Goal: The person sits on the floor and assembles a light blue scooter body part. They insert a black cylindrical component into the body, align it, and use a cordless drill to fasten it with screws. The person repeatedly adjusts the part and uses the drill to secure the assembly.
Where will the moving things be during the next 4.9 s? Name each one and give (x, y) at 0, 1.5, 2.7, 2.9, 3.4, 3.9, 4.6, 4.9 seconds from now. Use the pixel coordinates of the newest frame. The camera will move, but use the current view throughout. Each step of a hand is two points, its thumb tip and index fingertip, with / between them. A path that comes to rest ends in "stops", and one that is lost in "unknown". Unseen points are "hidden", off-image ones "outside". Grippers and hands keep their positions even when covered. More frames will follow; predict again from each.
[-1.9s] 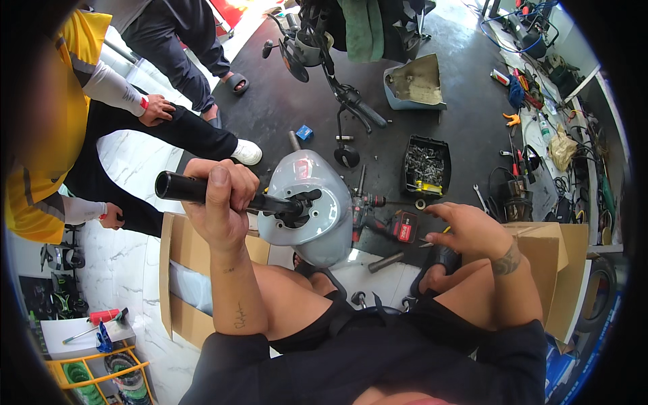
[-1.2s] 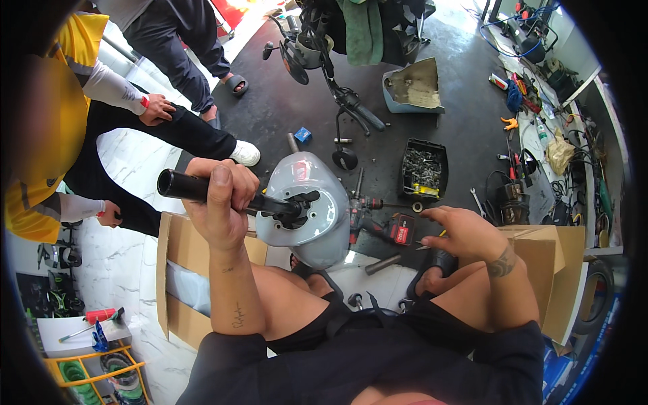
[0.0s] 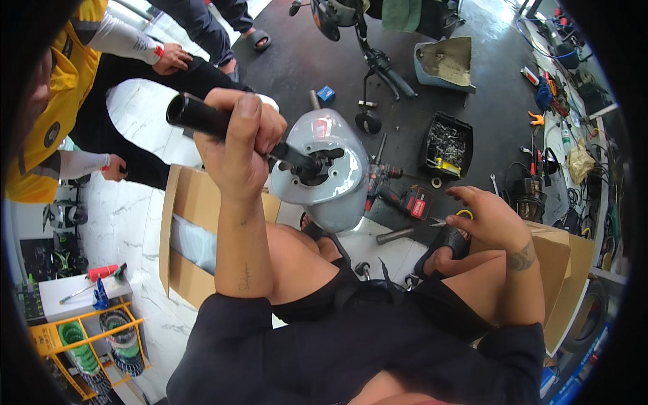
black steering fork tube: (248, 137) (243, 111) (253, 104) (259, 95) (274, 91) (282, 87) (271, 106) (273, 102)
glossy light blue scooter fender: (326, 170) (279, 203) (281, 201) (273, 212) (269, 219) stops
left hand: (242, 97)/(251, 115) (276, 97)/(275, 111) (289, 102)/(279, 104) (292, 89)/(286, 100) (302, 91)/(296, 95) (307, 92)/(296, 97) (302, 102)/(295, 111) (304, 99)/(291, 116)
right hand: (453, 222)/(452, 194) (441, 234)/(437, 204) (441, 233)/(439, 205) (444, 230)/(440, 202) (447, 227)/(441, 198) (445, 221)/(442, 193) (441, 228)/(440, 202) (442, 227)/(441, 203)

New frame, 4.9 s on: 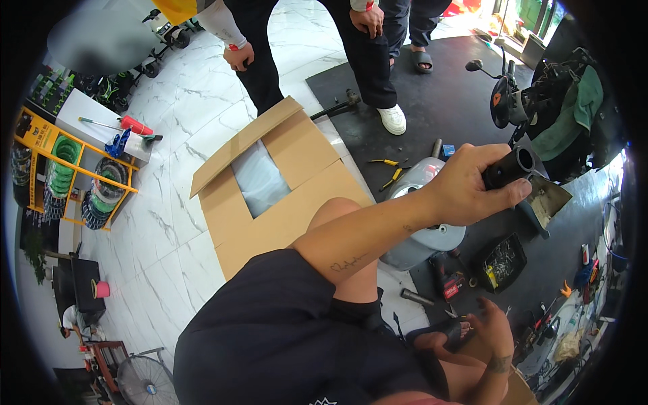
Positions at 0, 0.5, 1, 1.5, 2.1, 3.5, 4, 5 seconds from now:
black steering fork tube: (503, 170) (497, 168) (491, 168) (476, 169) (493, 166) (496, 167) (496, 167) (488, 160)
glossy light blue scooter fender: (425, 231) (440, 236) (444, 237) (448, 241) (435, 238) (433, 236) (438, 237) (462, 237)
left hand: (525, 192)/(503, 188) (521, 191)/(506, 188) (515, 189)/(500, 186) (502, 187)/(490, 183) (516, 186)/(500, 182) (519, 189)/(500, 184) (517, 189)/(505, 187) (518, 184)/(502, 179)

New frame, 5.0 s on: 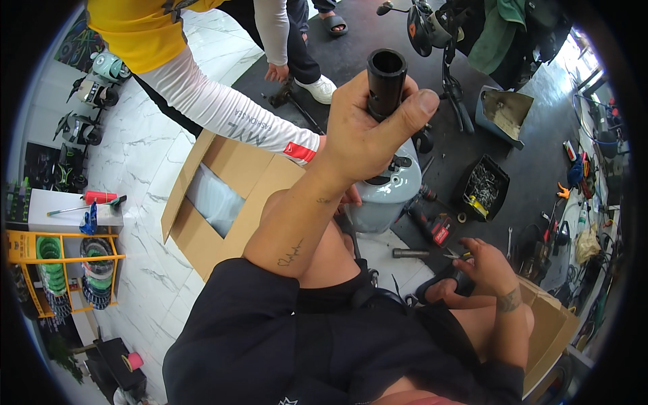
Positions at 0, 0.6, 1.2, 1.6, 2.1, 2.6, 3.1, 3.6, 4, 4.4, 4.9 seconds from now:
black steering fork tube: (385, 91) (376, 93) (382, 108) (377, 89) (368, 91) (365, 90) (380, 75) (411, 88) (376, 99) (370, 82) (375, 85)
glossy light blue scooter fender: (388, 187) (396, 183) (444, 160) (437, 151) (424, 149) (413, 158) (391, 174) (355, 183) (392, 182) (416, 174) (398, 166)
left hand: (431, 101)/(414, 104) (423, 101)/(412, 105) (398, 92)/(400, 97) (401, 79)/(398, 79) (400, 83)/(402, 93) (405, 90)/(402, 93) (423, 75)/(410, 80) (452, 104)/(430, 102) (423, 106)/(413, 106) (409, 72)/(401, 74) (420, 91)/(407, 96)
right hand: (458, 263)/(464, 243) (457, 265)/(463, 244) (457, 266)/(463, 244) (460, 263)/(464, 241) (458, 261)/(463, 239) (453, 259)/(459, 238) (502, 98)/(524, 85) (487, 230)/(487, 194) (460, 224)/(462, 195) (503, 85)/(511, 63) (453, 270)/(455, 241)

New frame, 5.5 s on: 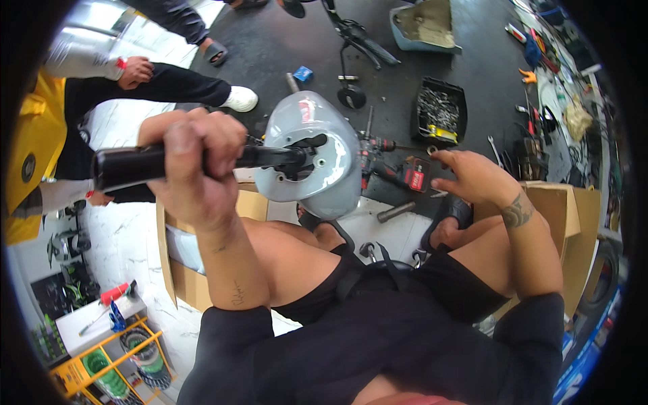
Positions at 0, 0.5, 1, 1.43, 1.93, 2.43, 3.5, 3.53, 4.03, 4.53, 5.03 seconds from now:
black steering fork tube: (202, 160) (226, 155) (195, 155) (173, 158) (224, 127) (148, 85) (151, 88) (151, 87) (171, 69) (194, 50) (190, 45)
glossy light blue scooter fender: (312, 155) (331, 159) (316, 155) (282, 156) (248, 143) (230, 72) (242, 67) (243, 66) (240, 146) (252, 188) (245, 198)
small metal screw: hidden hidden hidden hidden hidden (388, 103) (381, 104) (381, 104) (411, 121) (354, 131) (317, 131)
left hand: (178, 134)/(192, 126) (157, 133)/(192, 128) (92, 129)/(140, 134) (101, 128)/(129, 141) (167, 39)/(188, 58) (148, 57)/(173, 68) (145, 60)/(176, 68) (148, 58)/(177, 68) (187, 29)/(194, 46) (199, 27)/(210, 27) (193, 25)/(203, 17)
right hand: (438, 185)/(435, 156) (436, 186)/(432, 158) (421, 180)/(421, 158) (419, 197)/(421, 178) (393, 148)/(400, 141) (381, 107)/(388, 99) (382, 104)/(385, 99) (382, 105)/(383, 100) (411, 109)/(405, 118) (356, 127)/(351, 126) (319, 134)/(315, 123)

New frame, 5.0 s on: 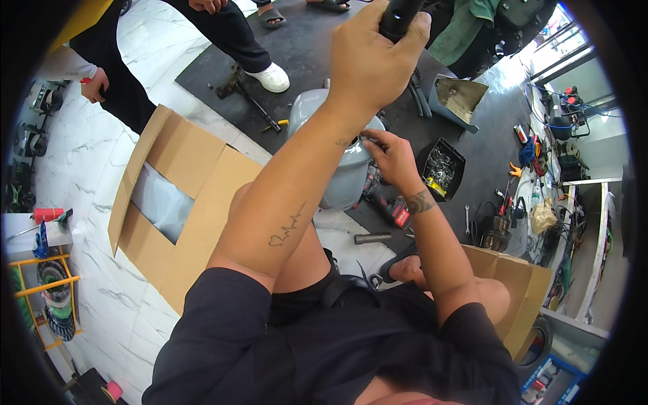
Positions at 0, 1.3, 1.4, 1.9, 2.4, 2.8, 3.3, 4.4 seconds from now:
black steering fork tube: (400, 18) (410, 11) (412, 9) (416, 11) stops
glossy light blue scooter fender: (336, 157) (312, 128) (309, 126) (306, 126) (304, 125) (304, 124) (306, 124) (310, 119)
left hand: (427, 16)/(424, 15) (426, 20)/(411, 31) (430, 22)/(413, 29) (433, 26)/(410, 33) (434, 26)/(415, 31) (433, 25)/(412, 31) (432, 27)/(410, 31) (433, 29)/(412, 36)
right hand: (364, 142)/(363, 131) (380, 125)/(380, 123) (384, 124)/(381, 124) (380, 136)/(375, 129) (372, 135)/(365, 130) (371, 133)/(365, 127) (373, 135)/(369, 129) (371, 139)/(369, 132)

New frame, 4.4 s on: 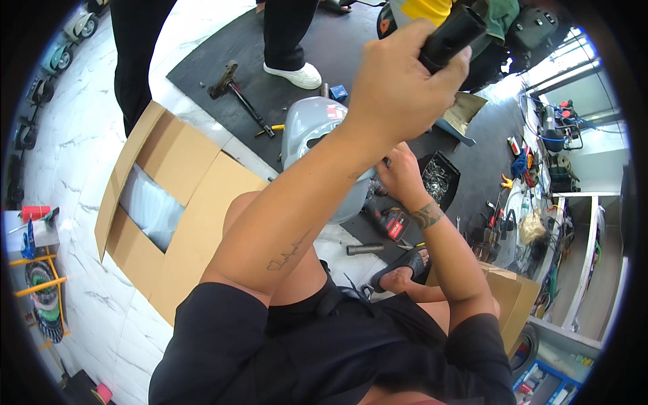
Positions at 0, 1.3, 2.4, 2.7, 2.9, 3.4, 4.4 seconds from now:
black steering fork tube: (449, 40) (435, 43) (434, 43) (435, 43) (421, 47) (403, 46) hidden
glossy light blue scooter fender: (322, 145) (350, 171) (346, 177) (347, 178) (358, 179) (376, 184) (378, 185)
small metal screw: hidden hidden hidden hidden (365, 144) (362, 146) (365, 130)
left hand: (467, 62)/(442, 64) (464, 59)/(431, 62) (465, 56)/(436, 60) (467, 58)/(447, 53) (455, 52)/(446, 47) (442, 43)/(427, 47) (450, 43)/(432, 53)

